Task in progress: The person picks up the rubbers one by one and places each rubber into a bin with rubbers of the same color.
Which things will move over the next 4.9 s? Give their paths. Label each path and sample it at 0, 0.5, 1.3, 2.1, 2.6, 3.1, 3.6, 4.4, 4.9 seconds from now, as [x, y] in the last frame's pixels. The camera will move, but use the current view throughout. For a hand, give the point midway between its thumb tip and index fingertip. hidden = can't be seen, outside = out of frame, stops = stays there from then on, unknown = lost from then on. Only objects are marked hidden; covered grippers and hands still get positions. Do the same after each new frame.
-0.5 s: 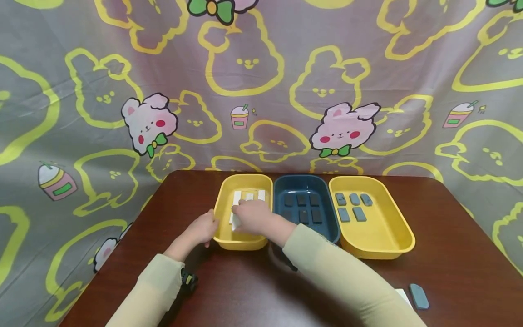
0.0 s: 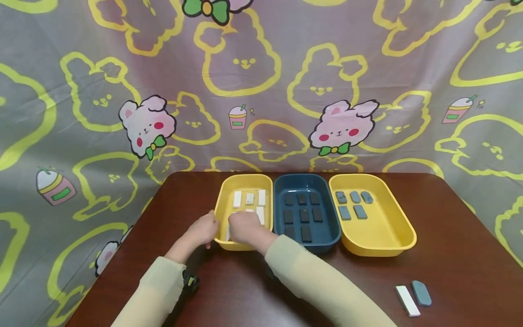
white rectangular eraser: [408, 301] [408, 301] [408, 301] [408, 301] [408, 301] [408, 301] [406, 299] [406, 300] [387, 283]
right hand: [234, 231] [235, 232] [239, 231] [309, 237] [387, 259] [399, 305] [396, 303] [393, 304] [381, 292]

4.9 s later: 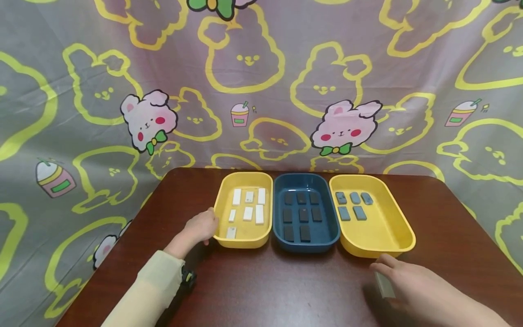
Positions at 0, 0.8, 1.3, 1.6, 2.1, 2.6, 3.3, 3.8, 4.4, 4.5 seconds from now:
white rectangular eraser: [385, 284] [325, 218] [292, 198] [272, 203] [245, 216] hidden hidden [247, 232] stops
right hand: [379, 293] [321, 223] [288, 204] [267, 207] [244, 216] [247, 228] [243, 230] [246, 224] [304, 235] [325, 241]

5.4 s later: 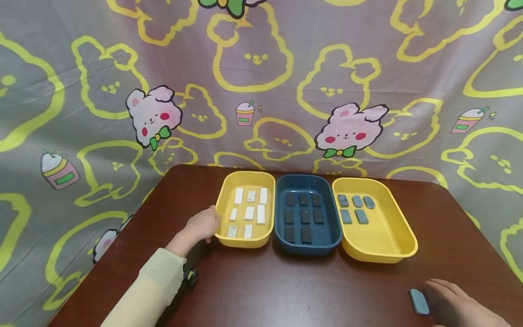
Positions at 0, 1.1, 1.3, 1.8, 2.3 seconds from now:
blue-grey eraser: [419, 302] [418, 301] [418, 301] [427, 297] [453, 267]

